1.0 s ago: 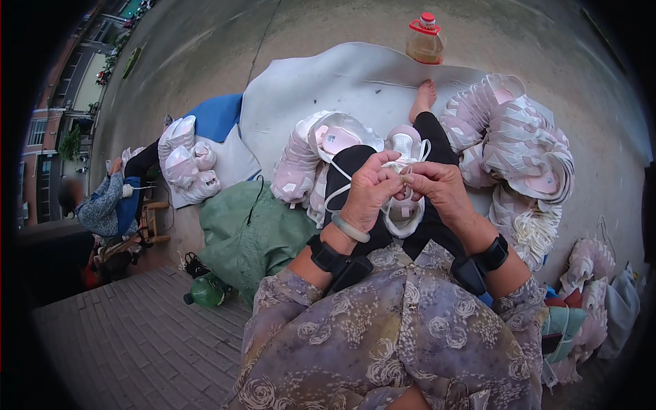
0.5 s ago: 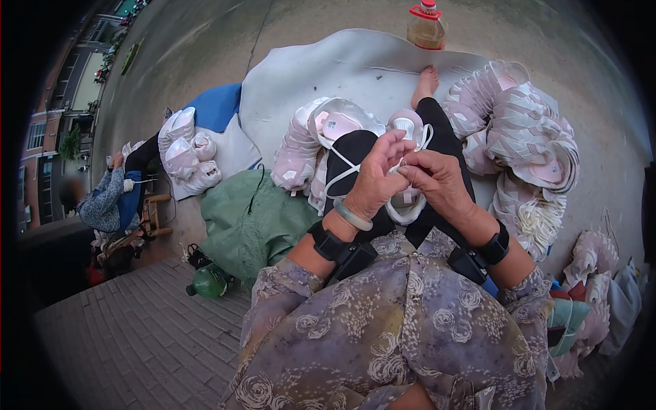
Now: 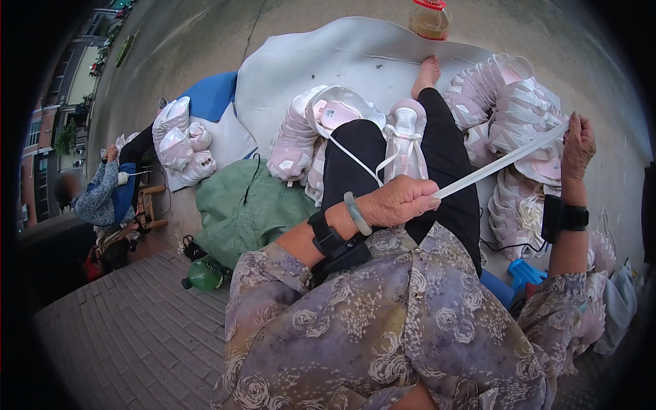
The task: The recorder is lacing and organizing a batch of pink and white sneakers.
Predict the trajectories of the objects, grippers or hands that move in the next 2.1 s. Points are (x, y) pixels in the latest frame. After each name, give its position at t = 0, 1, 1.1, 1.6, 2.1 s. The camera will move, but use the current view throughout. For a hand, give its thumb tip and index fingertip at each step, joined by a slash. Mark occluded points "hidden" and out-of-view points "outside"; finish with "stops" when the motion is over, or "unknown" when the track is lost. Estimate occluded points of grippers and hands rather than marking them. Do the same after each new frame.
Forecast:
white shoelace: (451, 189) (459, 197) (460, 199) (458, 210) (455, 205)
pink and white sneaker: (406, 152) (399, 143) (398, 139) (399, 144) (404, 148)
left hand: (436, 201)/(434, 209) (456, 210)/(452, 231) (458, 217)/(452, 236) (453, 225)/(445, 243) (450, 230)/(442, 246)
right hand: (574, 113)/(570, 119) (403, 115)/(413, 113) (408, 112)/(418, 106) (415, 147)/(416, 142) (433, 144)/(432, 148)

